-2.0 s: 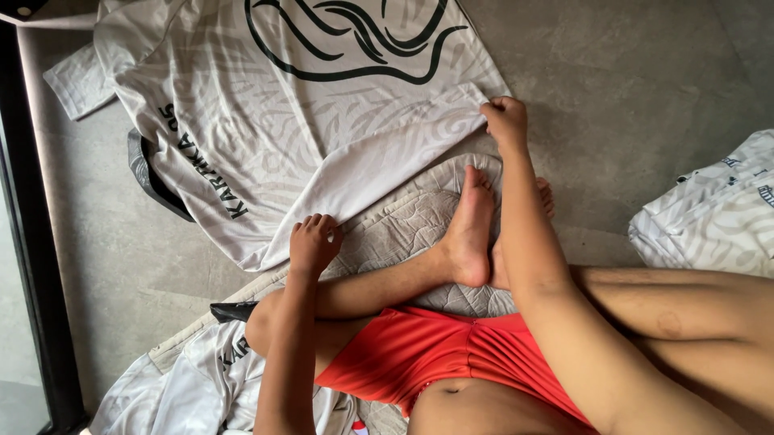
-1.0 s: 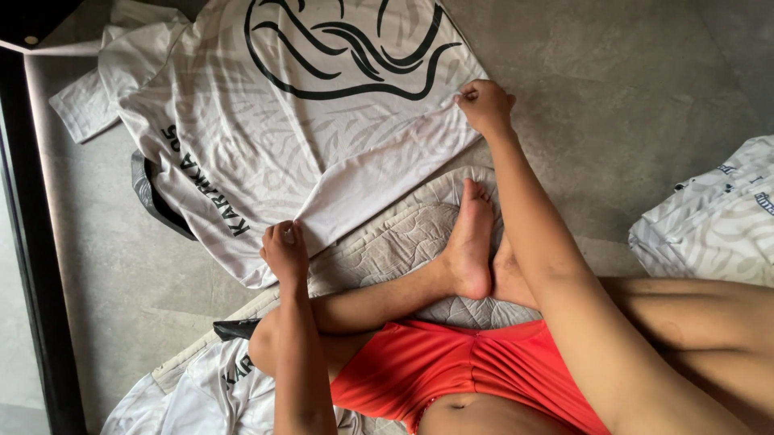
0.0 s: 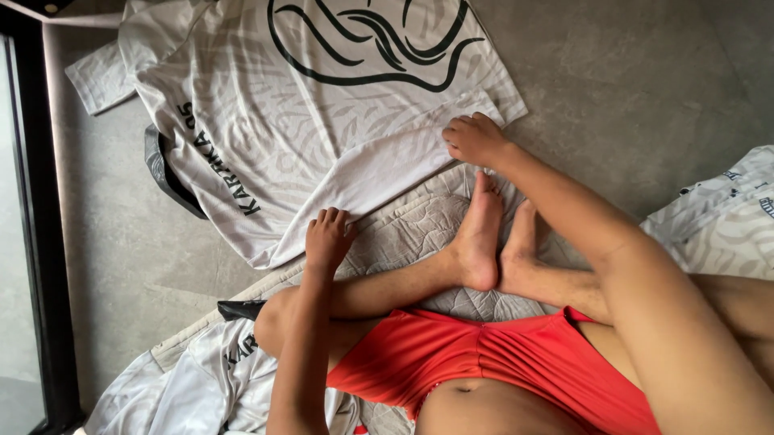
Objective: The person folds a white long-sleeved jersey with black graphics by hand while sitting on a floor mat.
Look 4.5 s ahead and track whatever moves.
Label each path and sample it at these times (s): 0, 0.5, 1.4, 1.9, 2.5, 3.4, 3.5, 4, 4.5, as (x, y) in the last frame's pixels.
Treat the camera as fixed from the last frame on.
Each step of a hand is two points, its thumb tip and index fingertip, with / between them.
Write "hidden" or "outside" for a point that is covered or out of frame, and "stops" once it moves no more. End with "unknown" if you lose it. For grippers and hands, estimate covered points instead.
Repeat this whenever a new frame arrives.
white long-sleeved jersey with black graphics: (307, 91) (306, 94) (310, 94) (310, 93) (315, 96) (300, 76) (298, 74) (297, 76) (307, 84)
left hand: (352, 229)/(343, 222) (337, 238)/(328, 232) (327, 235)/(322, 234) (326, 234)/(317, 230) (321, 226)/(313, 227) (283, 163)/(278, 163) (282, 162)/(277, 162) (266, 180)/(260, 172) (266, 213)/(266, 211)
right hand: (448, 146)/(449, 139) (471, 153)/(472, 142) (481, 140)/(478, 137) (487, 141)/(485, 138) (489, 137)/(487, 137) (461, 39)/(464, 24) (450, 51)/(451, 32) (412, 131)/(405, 98) (410, 133)/(407, 131)

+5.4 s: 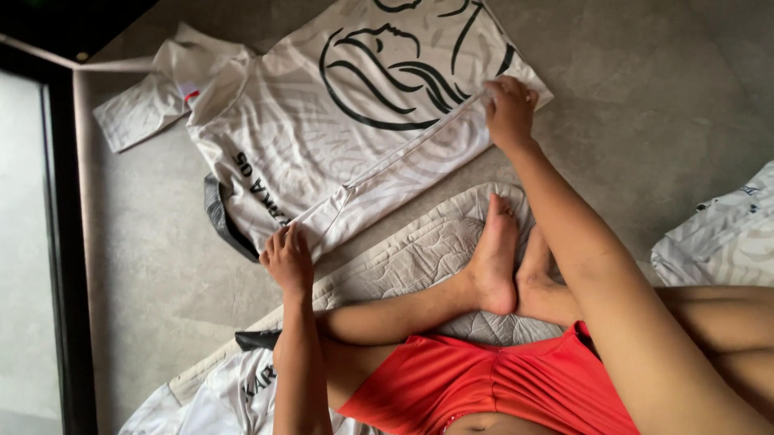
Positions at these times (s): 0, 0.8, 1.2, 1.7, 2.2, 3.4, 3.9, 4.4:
white long-sleeved jersey with black graphics: (345, 118) (345, 104) (346, 107) (346, 115) (347, 125) (352, 135) (352, 146) (341, 138)
left hand: (300, 233)/(295, 224) (309, 213)/(305, 204) (378, 190)/(363, 165) (367, 210)/(356, 190) (282, 255)/(274, 251) (337, 256)/(328, 250) (346, 264)/(324, 255) (270, 168)/(249, 162)
right hand: (491, 101)/(484, 87) (513, 68)/(516, 50) (430, 133)/(426, 99) (430, 157)/(423, 131) (405, 198)/(393, 195) (435, 197)/(426, 194) (439, 197)/(430, 203) (373, 163)/(364, 165)

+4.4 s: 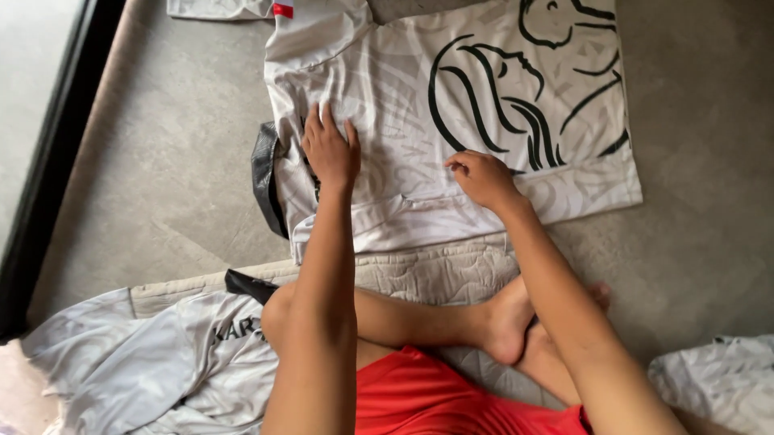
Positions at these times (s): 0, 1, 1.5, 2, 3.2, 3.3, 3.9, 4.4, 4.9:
white long-sleeved jersey with black graphics: (438, 127) (410, 96) (409, 95) (418, 97) (428, 107) (429, 106) (440, 127) (448, 145) (445, 144)
left hand: (346, 122)/(326, 104) (344, 76)/(315, 56) (357, 105)/(332, 98) (347, 120)/(330, 113) (328, 93)/(324, 92) (326, 93)/(323, 93) (343, 191)/(329, 146) (394, 226)/(388, 220) (374, 217)/(373, 221)
right hand: (459, 170)/(447, 166) outside outside/(314, 10) (299, 78)/(309, 66) (354, 115)/(347, 110) (359, 101)/(350, 97) (396, 146)/(382, 133) (398, 189)/(392, 193) (390, 222)/(385, 219)

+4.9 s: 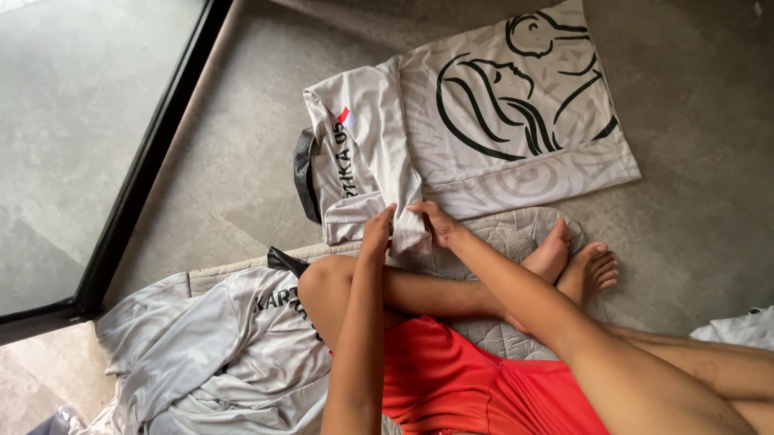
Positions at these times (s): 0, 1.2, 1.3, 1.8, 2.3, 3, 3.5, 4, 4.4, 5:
left hand: (393, 207)/(393, 216) (398, 211)/(399, 218) (408, 215)/(404, 224) (413, 211)/(406, 224) (410, 214)/(403, 220) (414, 223)/(405, 221) (412, 224)/(403, 222) (402, 222)/(395, 217) (403, 218)/(390, 213) (385, 224)/(396, 207)
right hand: (406, 207)/(403, 208) (429, 228)/(423, 219) (435, 223)/(429, 211) (413, 235)/(416, 228) (412, 229)/(412, 220) (422, 228)/(423, 221) (424, 236)/(424, 186) (418, 244)/(397, 216) (416, 236)/(402, 219) (418, 222)/(410, 225)

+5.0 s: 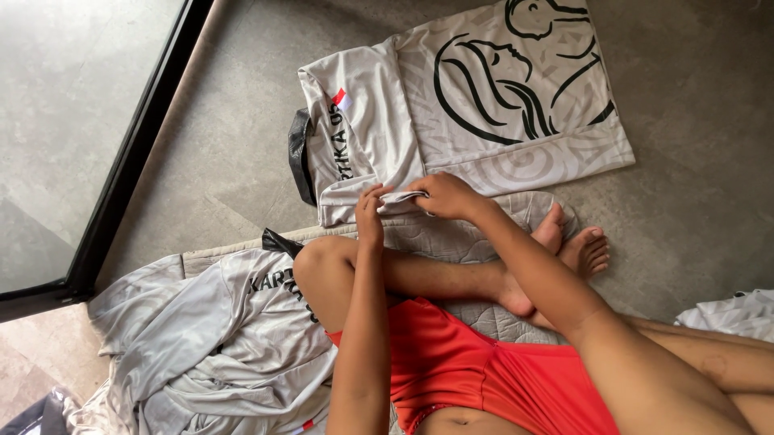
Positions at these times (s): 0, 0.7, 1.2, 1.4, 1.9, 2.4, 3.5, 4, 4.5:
white long-sleeved jersey with black graphics: (446, 121) (448, 118) (446, 112) (448, 107) (461, 84) (459, 82) (467, 77) (458, 102) (466, 88)
left hand: (380, 202)/(391, 184) (407, 186)/(401, 184) (417, 125)/(396, 128) (422, 103)/(403, 104) (418, 33)/(401, 37) (419, 24)/(415, 25) (478, 37)/(471, 15) (436, 34)/(431, 23) (417, 41)/(407, 31)
right hand: (413, 198)/(405, 202) (442, 160)/(446, 166) (494, 77)/(516, 90) (520, 42)/(541, 56) (556, 7)/(580, 10) outside/(579, 8) outside unknown

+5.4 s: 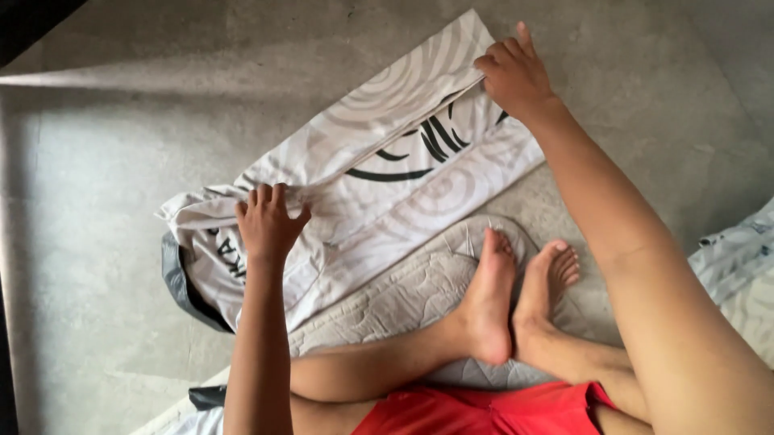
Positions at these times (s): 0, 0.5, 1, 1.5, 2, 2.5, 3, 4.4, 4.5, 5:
white long-sleeved jersey with black graphics: (363, 187) (353, 195) (327, 202) (321, 201) (324, 198) (325, 197) (321, 193) (335, 192) (320, 203) (315, 211)
left hand: (303, 206)/(280, 192) (242, 264)/(233, 261) (191, 232)/(204, 230) (201, 241)/(211, 246) (212, 226)/(199, 210) (217, 230)/(200, 221) (214, 231)/(192, 222) (245, 230)/(215, 212) (233, 236)/(202, 218) (321, 243)/(315, 235)
right hand: (491, 67)/(479, 62) (344, 208)/(326, 191) (263, 217)/(239, 202) (260, 225)/(253, 223) (241, 189)/(230, 178) (230, 188)/(228, 178) (233, 168)/(226, 162) (438, 82)/(440, 45) (443, 77)/(447, 43) (479, 145)/(482, 137)

